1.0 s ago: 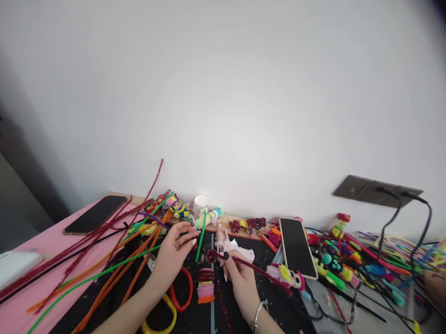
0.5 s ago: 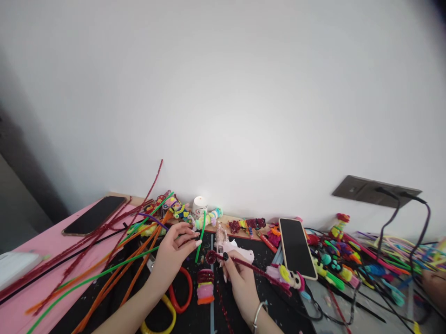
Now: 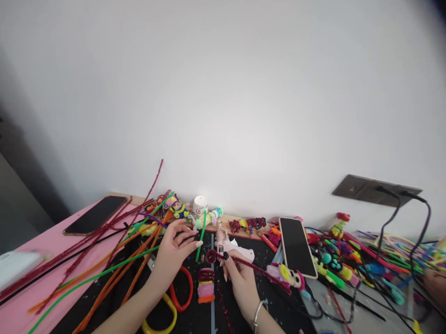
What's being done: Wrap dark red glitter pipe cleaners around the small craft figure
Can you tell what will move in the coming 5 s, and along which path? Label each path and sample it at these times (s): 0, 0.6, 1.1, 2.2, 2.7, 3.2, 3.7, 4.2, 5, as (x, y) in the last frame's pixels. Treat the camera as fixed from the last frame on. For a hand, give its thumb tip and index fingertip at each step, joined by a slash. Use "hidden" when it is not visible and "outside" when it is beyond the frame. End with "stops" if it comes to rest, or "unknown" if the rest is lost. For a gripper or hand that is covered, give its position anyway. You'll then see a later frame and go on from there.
left hand: (198, 238)/(185, 223) (196, 236)/(188, 226) (196, 237)/(193, 238) (199, 243)/(201, 231) (202, 245)/(199, 233) (197, 234)/(194, 230) (195, 232)/(192, 228) (196, 232)/(191, 228) (199, 239)/(200, 232)

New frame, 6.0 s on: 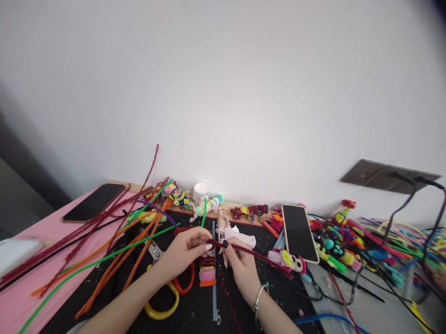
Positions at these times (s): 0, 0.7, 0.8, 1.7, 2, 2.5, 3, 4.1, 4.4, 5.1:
dark red glitter pipe cleaner with coiled end: (242, 249) (238, 235) (224, 218) (214, 206) (214, 207) (214, 206) (214, 206) (207, 203) (213, 206) (242, 245)
left hand: (212, 246)/(211, 242) (212, 248)/(211, 245) (209, 240)/(206, 234) (203, 227)/(199, 223) (204, 229)/(200, 223) (204, 229)/(200, 223) (203, 228)/(200, 223) (200, 224)/(195, 219) (203, 227)/(199, 222) (210, 246)/(210, 243)
right hand: (224, 241)/(222, 257) (230, 239)/(230, 253) (235, 240)/(230, 237) (224, 246)/(223, 242) (224, 244)/(223, 234) (223, 241)/(221, 233) (224, 241)/(221, 235) (230, 242)/(226, 234) (235, 244)/(232, 223) (228, 241)/(228, 246)

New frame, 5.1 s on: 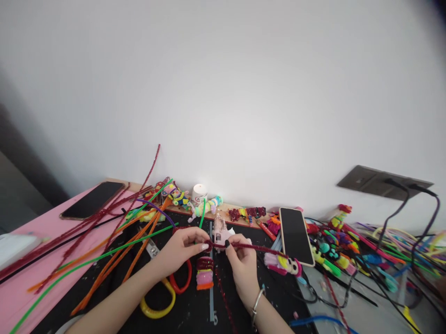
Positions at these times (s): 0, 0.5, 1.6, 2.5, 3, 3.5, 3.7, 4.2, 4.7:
dark red glitter pipe cleaner with coiled end: (240, 246) (230, 257) (219, 268) (218, 270) (217, 269) (223, 264) stops
left hand: (208, 246)/(208, 244) (206, 236)/(203, 227) (207, 237)/(202, 231) (211, 241)/(202, 234) (211, 242)/(202, 235) (206, 237)/(202, 230) (205, 232)/(204, 227) (199, 226)/(200, 225) (192, 218)/(191, 216)
right hand: (226, 242)/(226, 246) (223, 250)/(220, 262) (214, 261)/(207, 267) (209, 260)/(201, 262) (210, 259)/(201, 259) (216, 254)/(206, 255) stops

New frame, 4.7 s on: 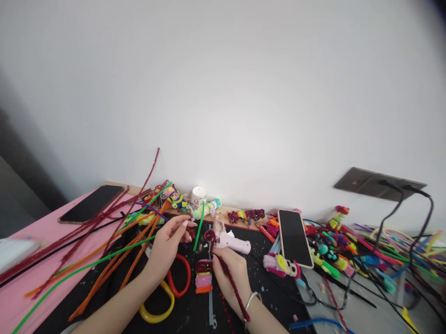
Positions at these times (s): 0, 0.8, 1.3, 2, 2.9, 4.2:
dark red glitter pipe cleaner with coiled end: (222, 264) (223, 264) (223, 263) (223, 263) (223, 263) (236, 253)
left hand: (191, 221)/(190, 218) (186, 215)/(192, 219) (178, 213)/(184, 224) (182, 215)/(173, 226) (199, 228)/(202, 225) (206, 246)/(206, 237)
right hand: (218, 255)/(207, 255) (217, 255)/(207, 257) (219, 254)/(209, 254) (219, 255)/(208, 256) (219, 254)/(207, 256) (221, 245)/(216, 255)

